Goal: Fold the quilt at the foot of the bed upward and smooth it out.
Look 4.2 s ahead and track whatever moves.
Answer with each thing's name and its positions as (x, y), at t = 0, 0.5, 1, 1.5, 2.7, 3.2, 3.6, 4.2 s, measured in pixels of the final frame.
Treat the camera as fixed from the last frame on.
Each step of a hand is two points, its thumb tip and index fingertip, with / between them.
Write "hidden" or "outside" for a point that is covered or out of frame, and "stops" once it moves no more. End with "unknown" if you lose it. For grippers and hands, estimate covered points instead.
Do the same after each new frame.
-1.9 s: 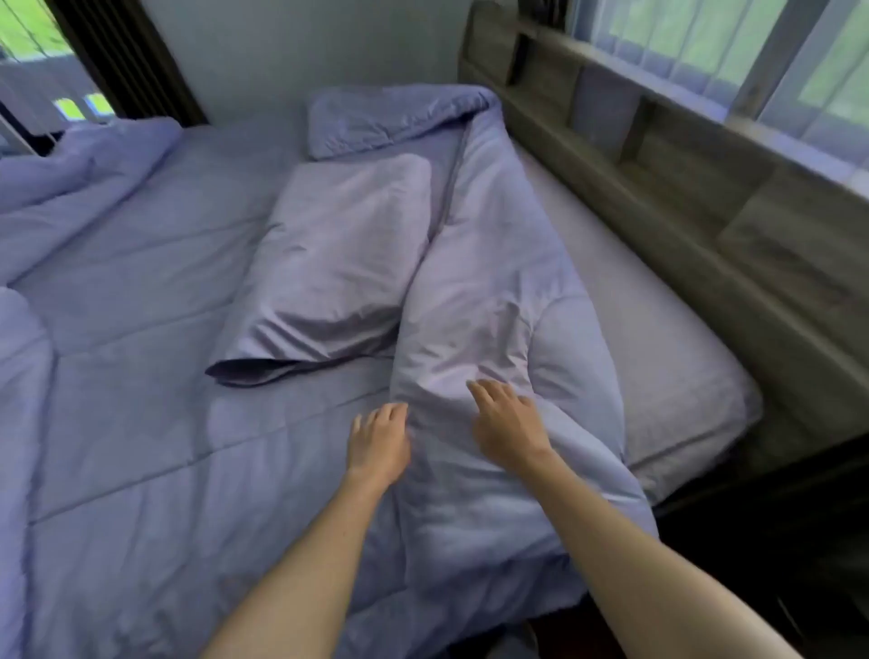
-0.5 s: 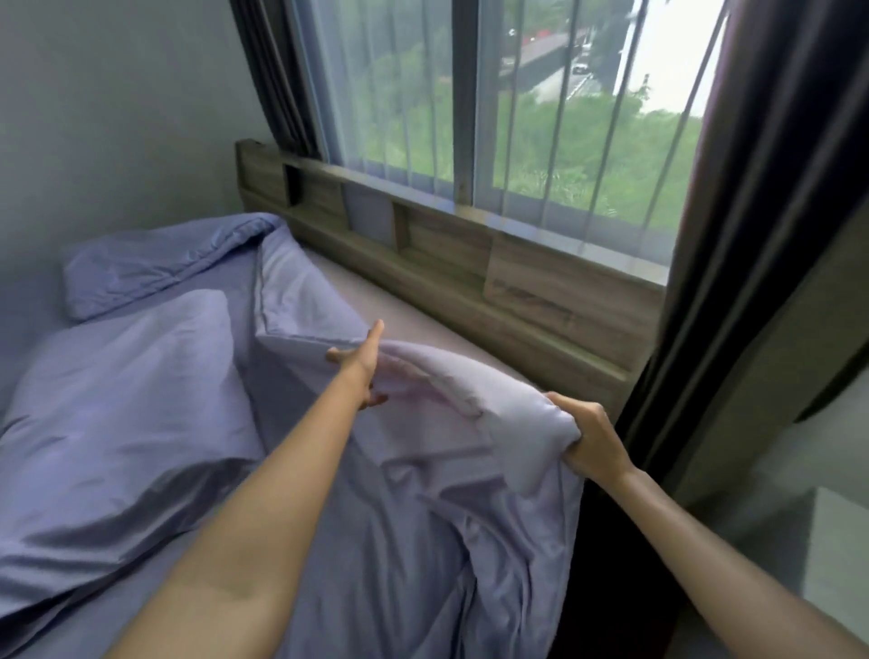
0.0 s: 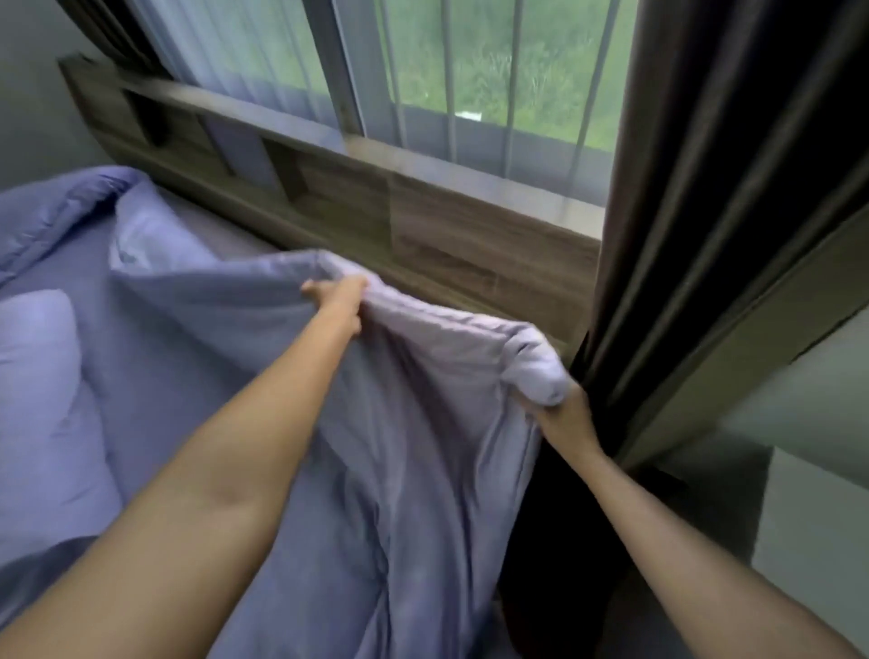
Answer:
lavender quilt: (312, 448) (272, 352) (252, 397) (234, 460) outside outside outside outside
left hand: (375, 276)/(330, 279) (433, 370)/(430, 356) (343, 460)/(320, 437) (250, 557)/(215, 541) unknown

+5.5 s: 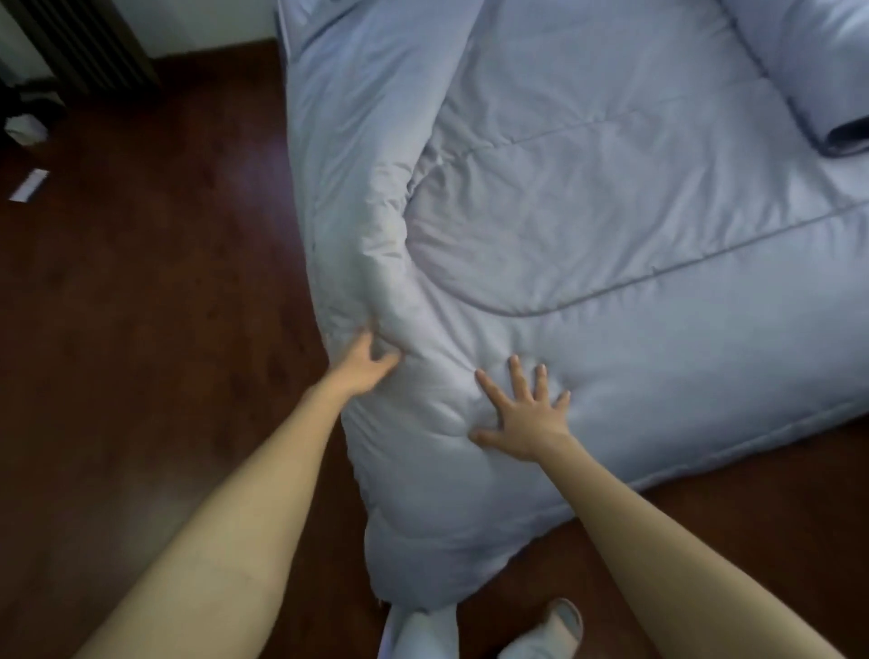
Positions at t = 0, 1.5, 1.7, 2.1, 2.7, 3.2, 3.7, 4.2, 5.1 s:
lavender quilt: (584, 217) (641, 166) (641, 166) (641, 166) (641, 166) (641, 166) outside outside outside
left hand: (402, 349)/(370, 319) (127, 62)/(154, 30) (178, 22)/(206, 4) outside outside outside outside outside outside
right hand: (473, 435)/(482, 372) (203, 46)/outside (263, 34)/outside outside outside outside outside outside (183, 21)/(197, 35)

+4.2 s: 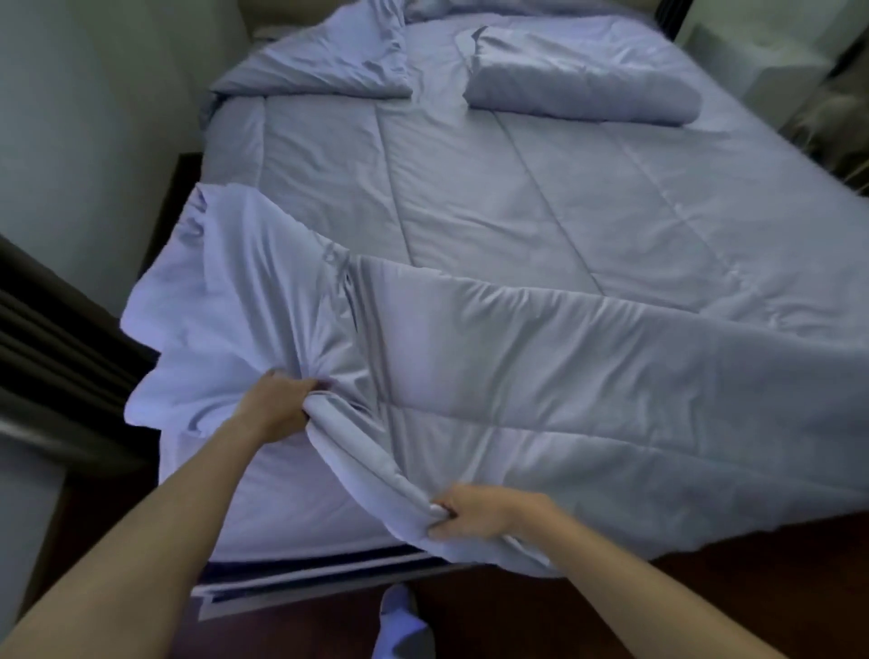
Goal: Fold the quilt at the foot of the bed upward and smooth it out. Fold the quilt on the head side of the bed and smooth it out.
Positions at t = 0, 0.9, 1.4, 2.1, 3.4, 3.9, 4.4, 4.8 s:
lavender quilt: (502, 258) (517, 378) (507, 220) (507, 220) (507, 220) (507, 220) (357, 82) (343, 60)
left hand: (309, 406)/(324, 381) outside outside/(236, 585) outside (88, 46)/(96, 5) (195, 56)/(211, 36) (255, 90)/(274, 78) (261, 77)/(277, 81)
right hand: (431, 534)/(451, 538) outside outside/(365, 567) outside (150, 54)/(168, 13) (260, 77)/(280, 57) (312, 87)/(335, 92) (326, 51)/(338, 86)

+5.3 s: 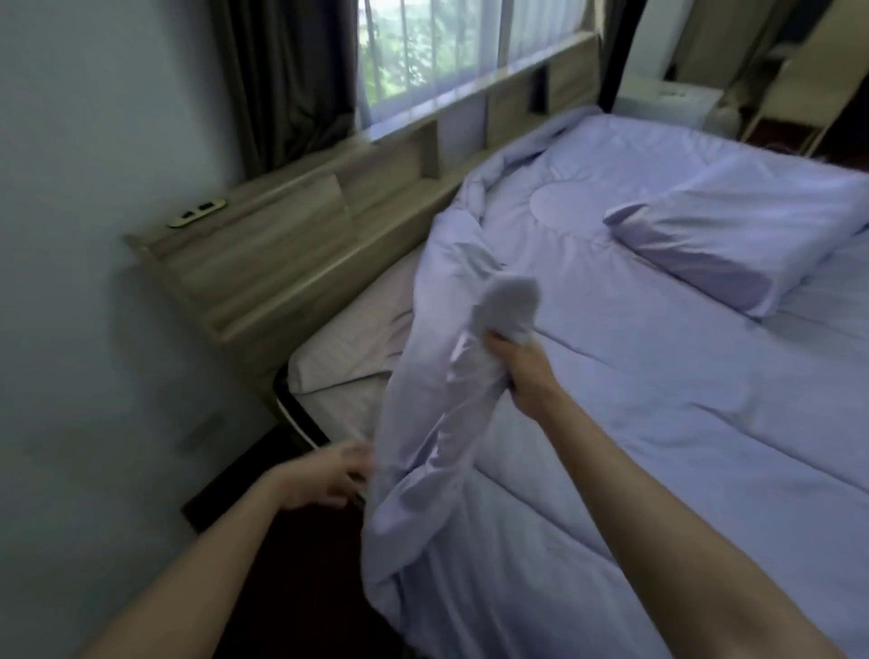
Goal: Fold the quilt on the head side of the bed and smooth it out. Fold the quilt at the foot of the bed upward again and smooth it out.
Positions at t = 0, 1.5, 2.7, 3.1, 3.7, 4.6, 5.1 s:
lavender quilt: (652, 380) (548, 347) (561, 352) (539, 366) (522, 338) (486, 302) (583, 349)
left hand: (372, 447)/(383, 445) (249, 412)/(233, 404) (418, 385)/(424, 369) (335, 345)/(319, 330) (378, 357)/(379, 338) (340, 316)/(334, 319) (420, 367)/(414, 346)
right hand: (464, 339)/(464, 340) (461, 496)/(488, 468) (473, 382)/(496, 367) (485, 410)/(515, 403) (529, 402)/(563, 408) (448, 354)/(469, 340) (511, 435)/(532, 425)

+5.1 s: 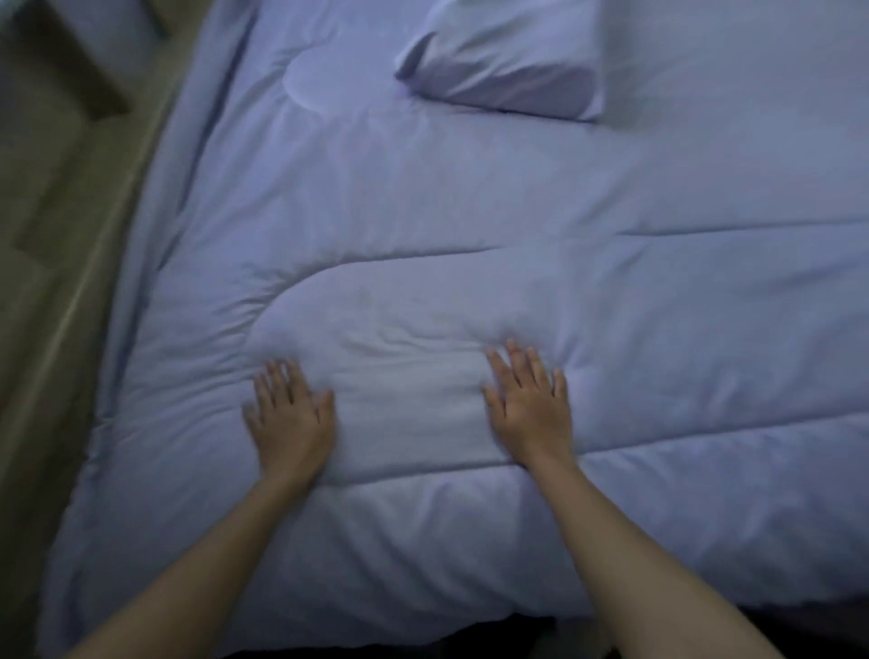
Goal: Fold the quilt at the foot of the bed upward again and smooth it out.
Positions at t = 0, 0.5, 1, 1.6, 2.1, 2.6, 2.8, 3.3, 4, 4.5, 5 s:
lavender quilt: (502, 245) (673, 276) (762, 268) (822, 244) (867, 214) outside outside outside outside outside outside
left hand: (325, 394)/(292, 373) (613, 372)/(579, 327) (767, 465)/(734, 411) (632, 316)/(578, 308) (857, 303)/(812, 273) outside/(833, 338) outside outside outside outside outside
right hand: (491, 392)/(496, 362) (801, 420)/(809, 391) outside outside outside outside outside outside outside outside outside

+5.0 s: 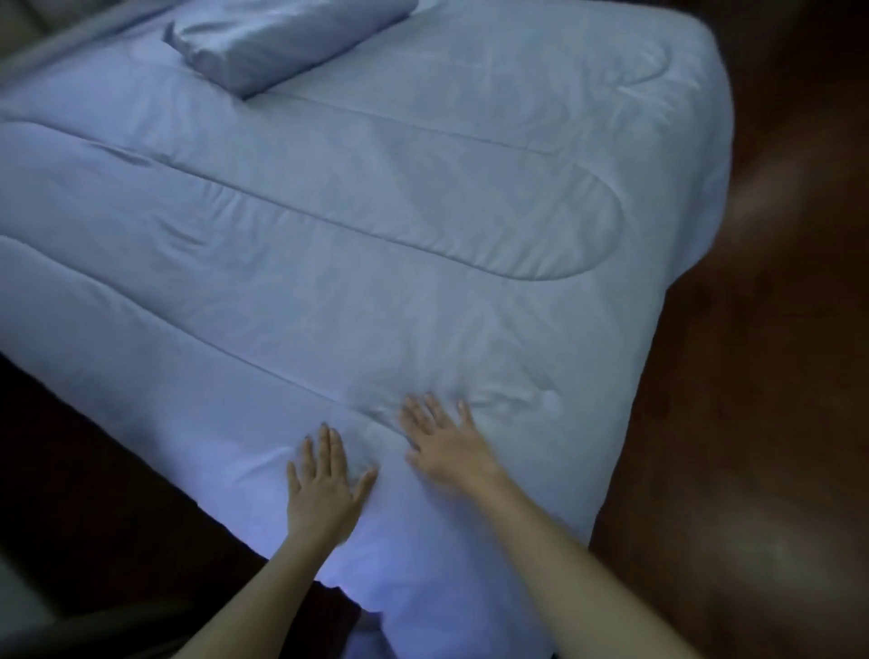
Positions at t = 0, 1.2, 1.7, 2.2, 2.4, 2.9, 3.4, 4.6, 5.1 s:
lavender quilt: (380, 231) (431, 215) (464, 170) (502, 123) (529, 97) (545, 69) (540, 67) (588, 30) (584, 8)
left hand: (376, 467)/(327, 428) (428, 397)/(385, 396) (430, 272)/(394, 271) (557, 206)/(526, 202) (542, 180)/(505, 191) (590, 120)/(556, 125) (587, 128)/(554, 133) (626, 73)/(604, 68) (639, 55)/(615, 73)
right hand: (412, 451)/(411, 412) (472, 339)/(446, 322) (615, 185)/(607, 170) (539, 158)/(520, 150) (600, 111)/(584, 106) (650, 58)/(648, 54) (609, 68)/(599, 59) (707, 36)/(709, 52) (653, 17)/(633, 18)

